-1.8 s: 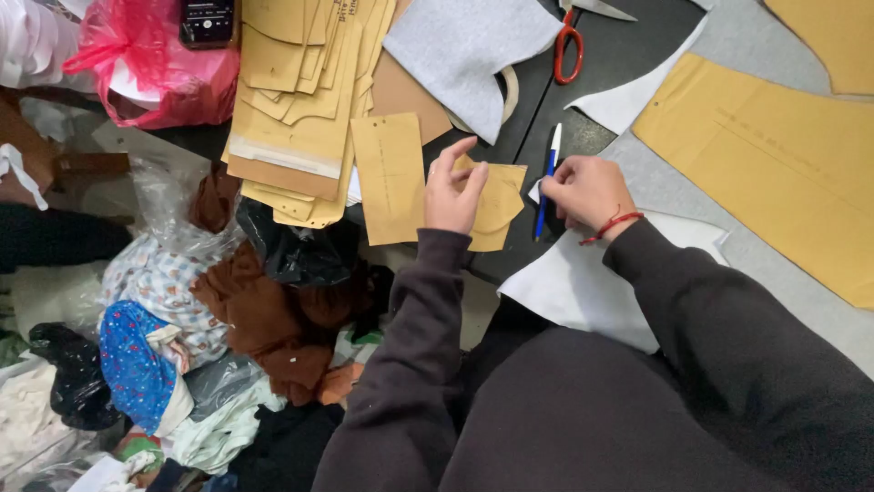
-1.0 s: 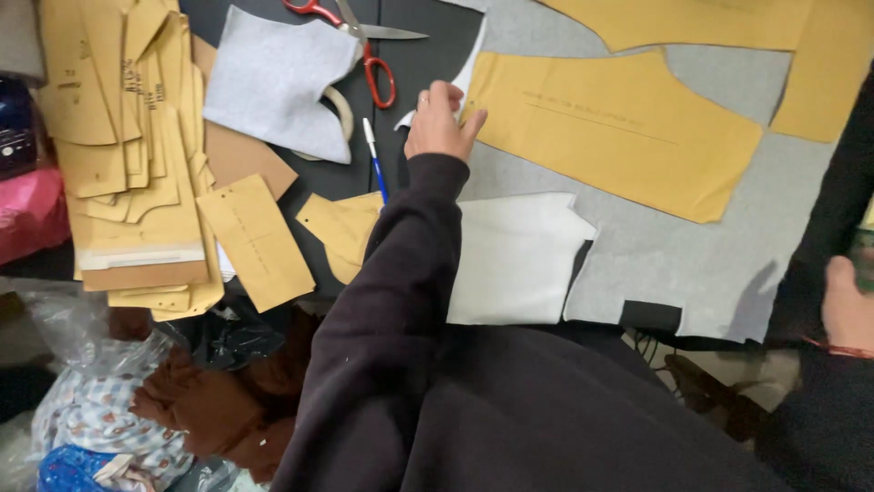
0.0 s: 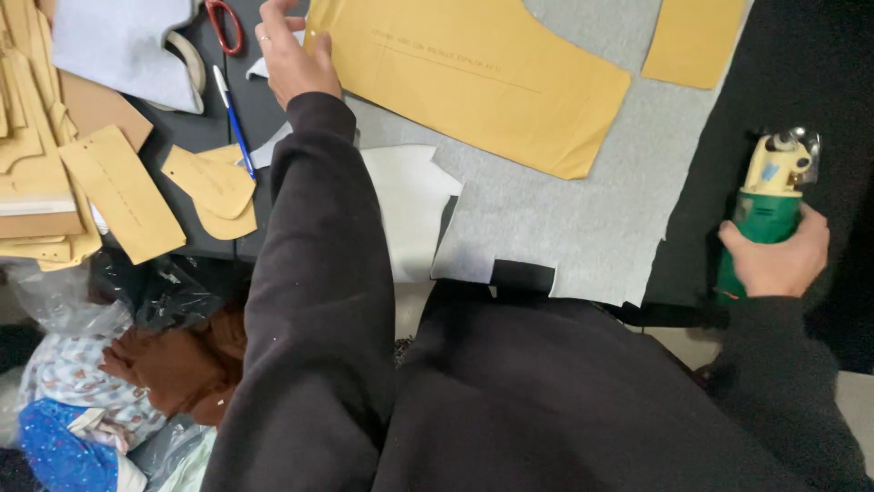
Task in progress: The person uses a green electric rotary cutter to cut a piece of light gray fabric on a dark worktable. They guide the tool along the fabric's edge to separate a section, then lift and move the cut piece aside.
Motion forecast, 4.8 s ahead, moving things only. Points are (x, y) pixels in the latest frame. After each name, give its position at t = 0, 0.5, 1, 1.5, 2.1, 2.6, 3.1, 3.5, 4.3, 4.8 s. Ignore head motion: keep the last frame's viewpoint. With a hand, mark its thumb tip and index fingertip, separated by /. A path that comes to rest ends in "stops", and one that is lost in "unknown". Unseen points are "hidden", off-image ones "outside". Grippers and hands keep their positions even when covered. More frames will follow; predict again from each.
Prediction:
green electric rotary cutter: (767, 212) (639, 370) (546, 359) (545, 336) (556, 296) (567, 264) (570, 256) (580, 240) (606, 182) (618, 148)
large tan trouser-leg paper pattern: (464, 75) (178, 77) (168, 66) stops
left hand: (317, 41)/(286, 11) (59, 170)/(0, 167) (502, 263)/(513, 254) (496, 272)/(520, 259) (496, 263)/(517, 258) (493, 260)/(515, 257) (527, 191)/(550, 182) (528, 194)/(549, 185) (532, 190)/(551, 181) (534, 185)/(551, 178)
right hand: (733, 237)/(792, 218) (616, 376)/(616, 354) (518, 370)/(543, 363) (522, 334)/(544, 327) (536, 291)/(548, 293) (545, 261)/(556, 264) (549, 254)/(560, 255) (558, 239)/(567, 242) (584, 183)/(588, 183) (594, 150)/(596, 155)

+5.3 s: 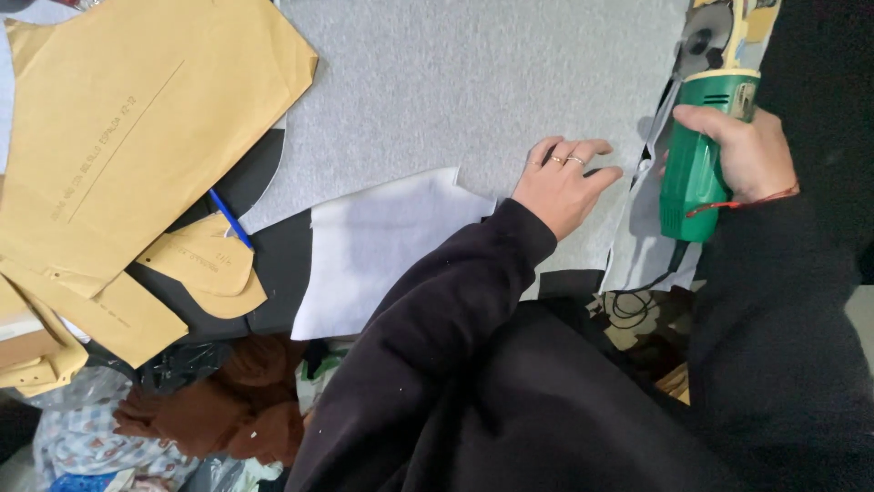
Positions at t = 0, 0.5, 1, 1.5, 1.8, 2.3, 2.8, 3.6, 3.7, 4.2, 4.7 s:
green electric rotary cutter: (714, 107) (755, 99) (755, 93) (748, 68) (724, 53) (659, 16) outside outside outside outside outside
left hand: (591, 182)/(613, 173) (586, 142)/(602, 124) (595, 139)/(608, 125) (595, 136)/(616, 117) (593, 130)/(612, 113) (590, 121)/(606, 103) (588, 114)/(606, 94) (475, 72)/(479, 33) (475, 63)/(479, 25) stops
right hand: (684, 113)/(680, 117) (752, 153)/(761, 95) (762, 141)/(761, 73) (759, 123)/(748, 53) (736, 105)/(735, 49) (668, 74)/(666, 6) (607, 43)/(622, 5) outside outside outside outside

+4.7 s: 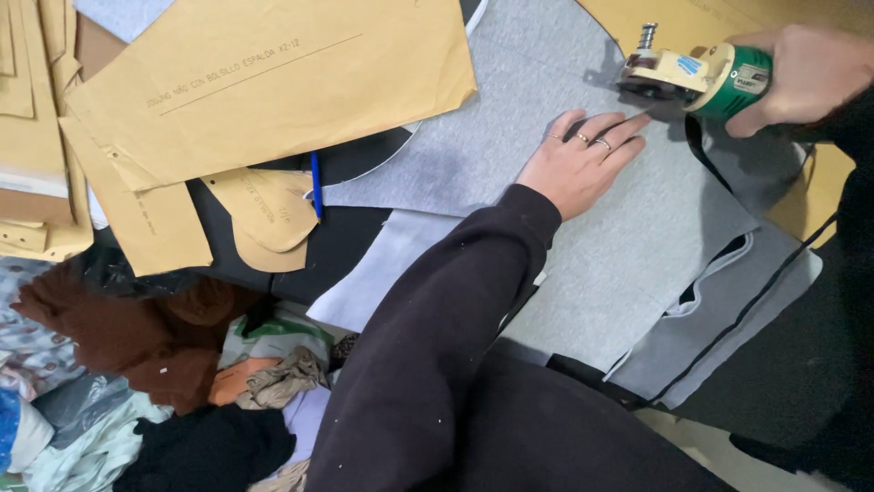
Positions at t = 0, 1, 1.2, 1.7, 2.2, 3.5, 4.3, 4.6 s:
green electric rotary cutter: (721, 81) (658, 62) (643, 57) (604, 37) (656, 81) (723, 308) (744, 308) (726, 295)
left hand: (610, 162)/(637, 138) (529, 136)/(522, 82) (539, 135)/(527, 82) (536, 137)/(526, 86) (531, 129)/(523, 77) (606, 315)/(632, 298) stops
right hand: (743, 132)/(733, 74) (677, 117)/(682, 57) (657, 111)/(663, 55) (613, 94)/(620, 44) (632, 133)/(645, 43) (722, 352)/(736, 304) (744, 353)/(755, 300) (725, 343)/(738, 292)

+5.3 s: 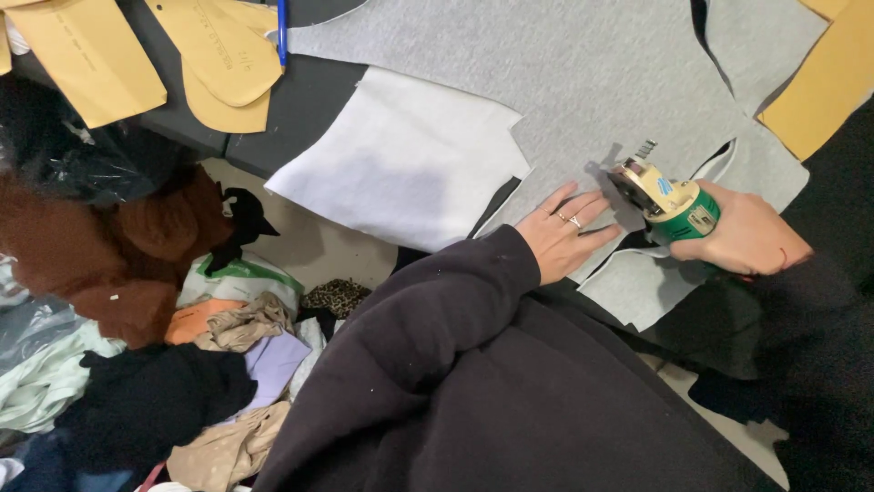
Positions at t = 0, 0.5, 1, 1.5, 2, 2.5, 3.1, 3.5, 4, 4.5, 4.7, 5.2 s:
green electric rotary cutter: (680, 210) (667, 192) (655, 170) (631, 137) (614, 113) (595, 83) (561, 42) (539, 20) (552, 52) (494, 176) (493, 190) (502, 216)
left hand: (588, 248)/(622, 223) (577, 226)/(597, 217) (543, 162)/(556, 145) (542, 160)/(555, 143) (501, 105)/(499, 77) (494, 98)/(500, 75) (492, 94)/(498, 70) (493, 93)/(497, 70) (459, 60)/(460, 8) (448, 86)/(465, 36) (443, 96)/(463, 41) (435, 101)/(462, 49)
right hand: (675, 253)/(688, 197) (659, 238)/(671, 178) (649, 217)/(656, 165) (625, 186)/(631, 134) (611, 162)/(622, 114) (593, 131)/(607, 87) (559, 92)/(574, 55) (537, 71)/(551, 39) (546, 103)/(561, 68) (461, 182)/(489, 176) (459, 200)/(493, 185) (470, 226)/(503, 210)

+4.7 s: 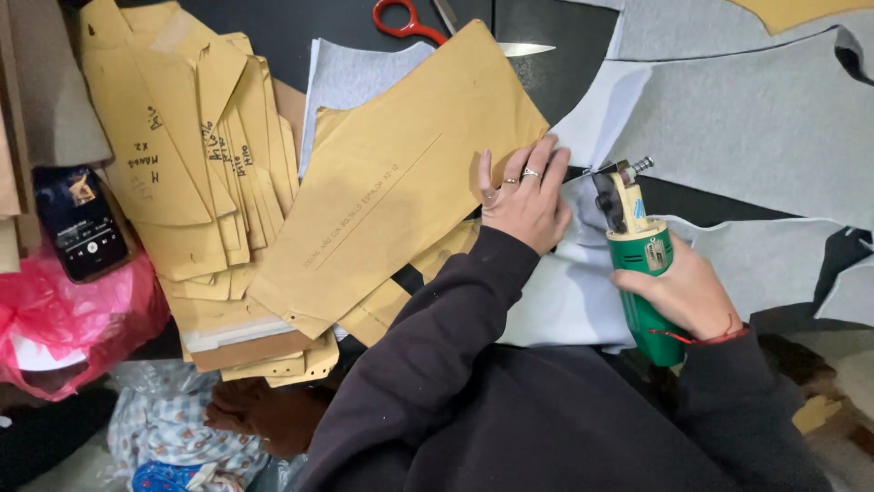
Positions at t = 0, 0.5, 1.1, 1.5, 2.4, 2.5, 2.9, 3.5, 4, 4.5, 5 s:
green electric rotary cutter: (640, 254) (659, 271) (618, 254) (623, 222) (638, 159) (640, 150) (732, 224) outside outside outside outside
gray and white fabric offcut: (567, 290) (567, 290) (552, 297) (552, 290) (560, 283) (561, 282) (581, 279) (291, 230) (366, 247) stops
light gray trouser-leg fabric piece: (744, 130) (744, 130) (744, 130) (744, 130) (744, 130) (744, 130) (744, 130) (744, 130) (744, 130) (728, 208) (638, 214)
left hand: (560, 199)/(563, 153) (555, 207)/(565, 159) (557, 202)/(577, 174) (556, 197)/(576, 173) (562, 187)/(567, 182) (557, 186)/(565, 180) (533, 212)/(533, 198) (146, 243)/(130, 230) (686, 289)/(704, 278) (682, 249)/(701, 231) (862, 255)/(809, 202)
right hand: (616, 278)/(634, 246) (635, 295)/(652, 262) (591, 252)/(606, 239) (597, 219)/(608, 212) (612, 157)/(617, 151) (615, 150)/(619, 143) (691, 254)/(700, 219) (855, 436)/outside outside outside outside

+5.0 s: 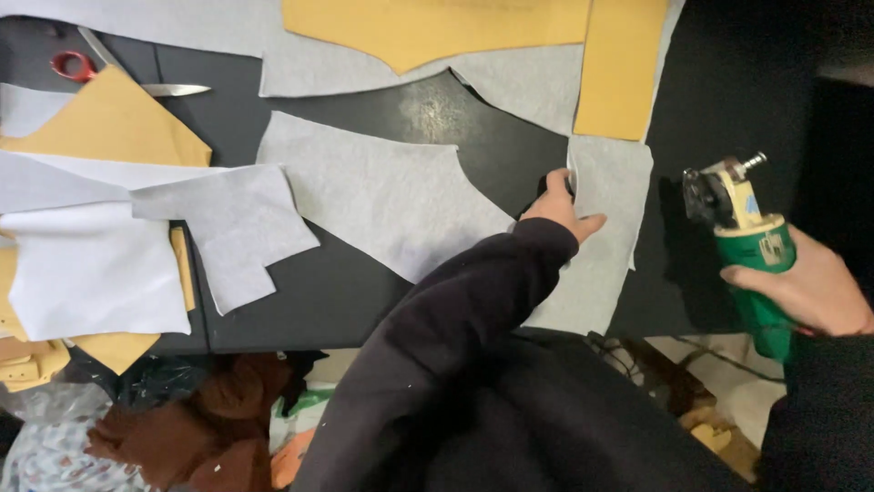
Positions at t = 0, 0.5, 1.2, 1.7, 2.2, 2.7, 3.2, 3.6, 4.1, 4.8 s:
green electric rotary cutter: (751, 246) (748, 184) (741, 150) (719, 142) (702, 135) (682, 127) (673, 123) (635, 114) (615, 109) (591, 186)
long narrow tan paper pattern: (621, 68) (621, 68) (633, 43) (497, 38) (89, 213) (120, 187) stops
light gray fabric strip: (601, 246) (573, 247) (573, 247) (573, 247) (573, 247) (573, 247) (573, 247) (573, 247) (571, 232) (540, 223)
left hand: (603, 220)/(564, 175) (596, 130)/(566, 88) (606, 100)/(587, 62) (446, 97)/(442, 74) (175, 227)/(109, 230) (574, 189)/(578, 152) (569, 184)/(590, 157) (574, 192)/(589, 162) (574, 217)/(589, 179) (525, 137)/(544, 115)
right hand: (726, 276)/(750, 250) (758, 228)/(755, 187) (758, 190)/(735, 147) (741, 180)/(719, 134) unknown

